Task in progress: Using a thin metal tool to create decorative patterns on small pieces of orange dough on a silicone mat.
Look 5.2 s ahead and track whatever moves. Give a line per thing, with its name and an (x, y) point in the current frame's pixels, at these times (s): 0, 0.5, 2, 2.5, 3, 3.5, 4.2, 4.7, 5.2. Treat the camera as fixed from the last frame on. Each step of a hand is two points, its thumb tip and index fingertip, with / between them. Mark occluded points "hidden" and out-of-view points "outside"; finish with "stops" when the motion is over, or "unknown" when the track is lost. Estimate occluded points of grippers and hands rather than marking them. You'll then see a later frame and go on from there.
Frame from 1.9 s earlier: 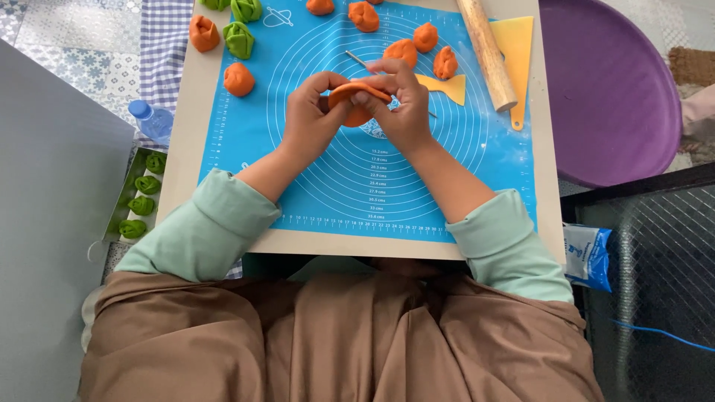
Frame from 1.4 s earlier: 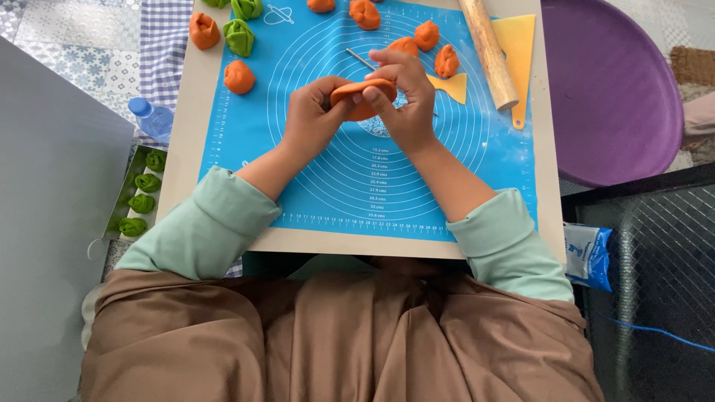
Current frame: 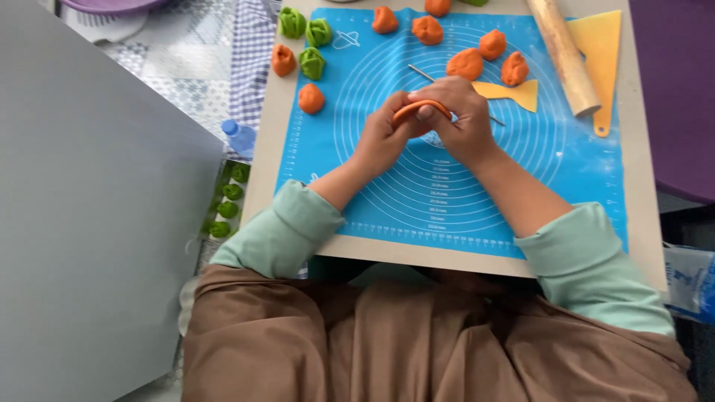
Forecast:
flat orange dough disc: (421, 111) (421, 123) (431, 123) (427, 132) (429, 120) (420, 119) (429, 108) (422, 114) (420, 122)
left hand: (423, 113)/(424, 107) (423, 112)/(432, 107) (428, 131)/(432, 131) (431, 147)/(430, 145) (430, 128)/(439, 110) (421, 118)/(427, 111) (425, 117)/(431, 105) (421, 112)/(425, 101) (428, 125)/(428, 114)
right hand: (420, 107)/(409, 97) (424, 105)/(413, 91) (456, 105)/(433, 102) (406, 132)/(432, 124) (444, 121)/(432, 111) (431, 97)/(425, 97) (444, 93)/(434, 81) (438, 92)/(423, 91) (425, 101)/(415, 94)

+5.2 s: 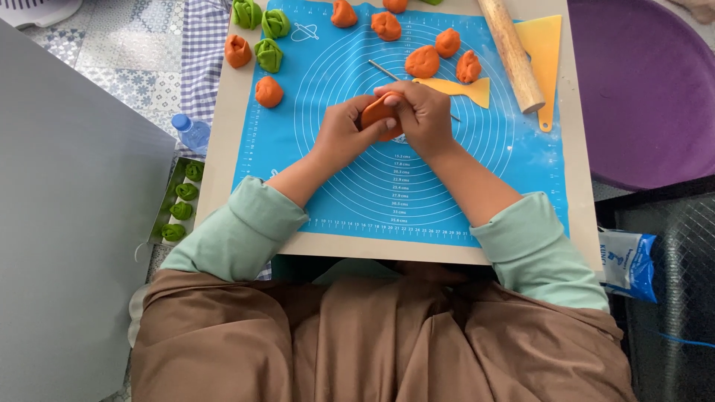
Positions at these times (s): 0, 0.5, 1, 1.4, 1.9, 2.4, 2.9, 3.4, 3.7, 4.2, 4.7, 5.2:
left hand: (389, 119)/(388, 108) (381, 107)/(372, 126) (380, 105)/(383, 105) (376, 98)/(381, 98) (387, 119)/(384, 111) (385, 108)/(371, 99) (376, 101)/(375, 106) (375, 95)/(374, 102) (386, 111)/(373, 97) (380, 114)/(375, 75) (380, 105)/(386, 102) (386, 112)/(387, 109)
right hand: (384, 94)/(375, 88) (382, 100)/(374, 93) (392, 92)/(389, 84) (387, 91)/(379, 87) (396, 85)/(380, 87) (389, 92)/(378, 87) (382, 97)/(383, 70) (382, 100)/(375, 80) (390, 88)/(376, 85) (375, 102)/(375, 72) (384, 95)/(388, 90) (395, 88)/(388, 85)

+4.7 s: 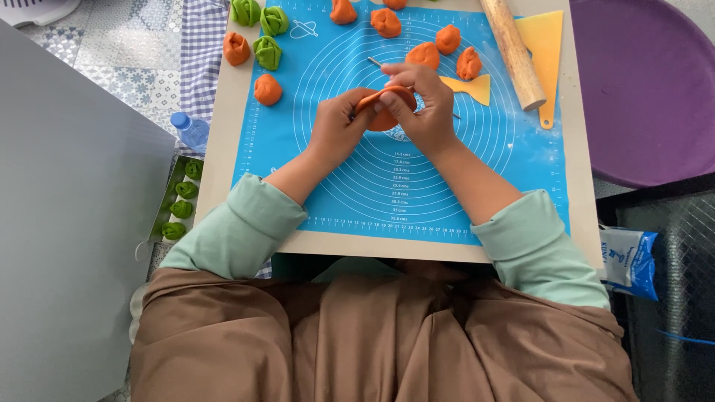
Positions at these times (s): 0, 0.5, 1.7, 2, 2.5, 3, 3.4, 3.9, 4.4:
flat orange dough disc: (383, 107) (387, 106) (378, 112) (385, 105) (376, 120) (385, 108) (381, 111) (381, 107) (382, 99)
left hand: (379, 102)/(385, 100) (386, 109)/(386, 107) (382, 104)/(368, 117) (387, 112)/(382, 111) (382, 101)/(379, 103) (380, 102)/(378, 99) (379, 98)/(377, 100) (379, 104)/(379, 101) (387, 110)/(385, 91)
right hand: (383, 92)/(388, 87) (395, 85)/(387, 82) (385, 91)/(377, 78) (396, 83)/(387, 80) (382, 92)/(374, 84) (399, 81)/(386, 81) (378, 96)/(382, 76) (384, 94)/(387, 84) (393, 83)/(383, 81)

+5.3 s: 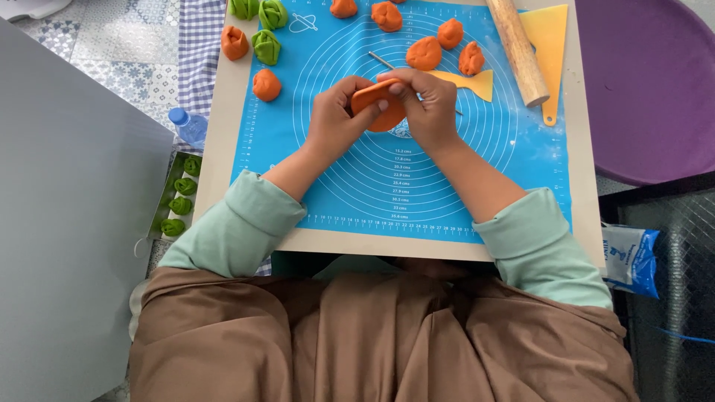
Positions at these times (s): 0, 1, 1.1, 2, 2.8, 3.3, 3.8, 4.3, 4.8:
left hand: (383, 102)/(378, 92) (382, 100)/(383, 96) (379, 98)/(380, 95) (366, 82)/(363, 87) (378, 95)/(384, 82) (385, 106)/(386, 91) (382, 107)/(385, 107) (379, 96)/(389, 87) (384, 105)/(388, 93)
right hand: (393, 79)/(380, 77) (396, 77)/(387, 71) (393, 82)/(386, 62) (383, 87)/(376, 73) (397, 76)/(386, 71) (387, 85)/(381, 84) (374, 109)/(365, 80) (404, 74)/(402, 44) (393, 81)/(381, 81)

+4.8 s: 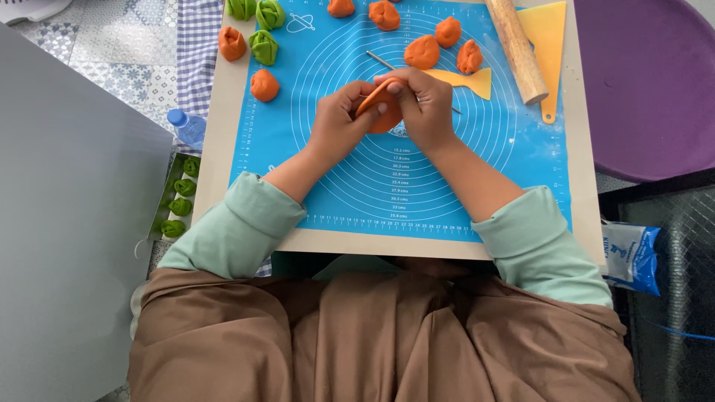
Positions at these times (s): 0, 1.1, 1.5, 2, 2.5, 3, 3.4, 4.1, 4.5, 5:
flat orange dough disc: (381, 106) (378, 100) (374, 103) (382, 104) (378, 103) (375, 104) (377, 103) (377, 129) (371, 131) (384, 159)
left hand: (382, 104)/(386, 92) (371, 95)/(373, 98) (373, 92)/(369, 92) (377, 97)/(373, 83) (385, 103)/(367, 85) (377, 95)/(369, 93) (373, 93)/(387, 84) (385, 105)/(378, 125) (366, 95)/(362, 73) (377, 151)/(375, 115)
right hand: (390, 80)/(378, 80) (384, 85)/(377, 78) (372, 100)/(373, 68) (388, 81)/(388, 46) (387, 81)/(376, 80) (380, 84)/(376, 72) (380, 92)/(386, 80) (386, 95)/(379, 71) (379, 86)/(381, 90) (382, 132)/(384, 122)

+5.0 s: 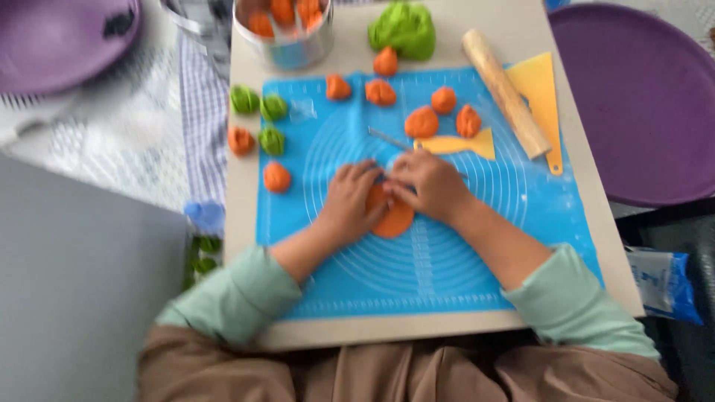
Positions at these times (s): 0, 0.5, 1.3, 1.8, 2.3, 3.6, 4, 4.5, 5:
flat orange dough disc: (390, 210) (376, 202) (383, 170) stops
creased orange dough ball: (468, 121) (468, 121) (460, 98) (461, 102) (463, 106) (465, 102) (465, 102) (449, 107) (444, 110)
small yellow plastic scraper: (460, 144) (460, 144) (460, 144) (441, 126) (440, 128) (448, 132) stops
left hand: (383, 204)/(381, 172) (375, 198)/(376, 172) (384, 163)/(381, 143) (381, 164)/(378, 147) (381, 164)/(380, 146) (398, 158)/(389, 145) stops
right hand: (388, 187)/(389, 177) (409, 143)/(408, 139) (462, 109)/(468, 102) (470, 115)/(468, 113) (460, 126)/(468, 127) (473, 116)/(479, 119) (479, 116)/(478, 119) (469, 120)/(462, 122) (461, 113)/(467, 127)

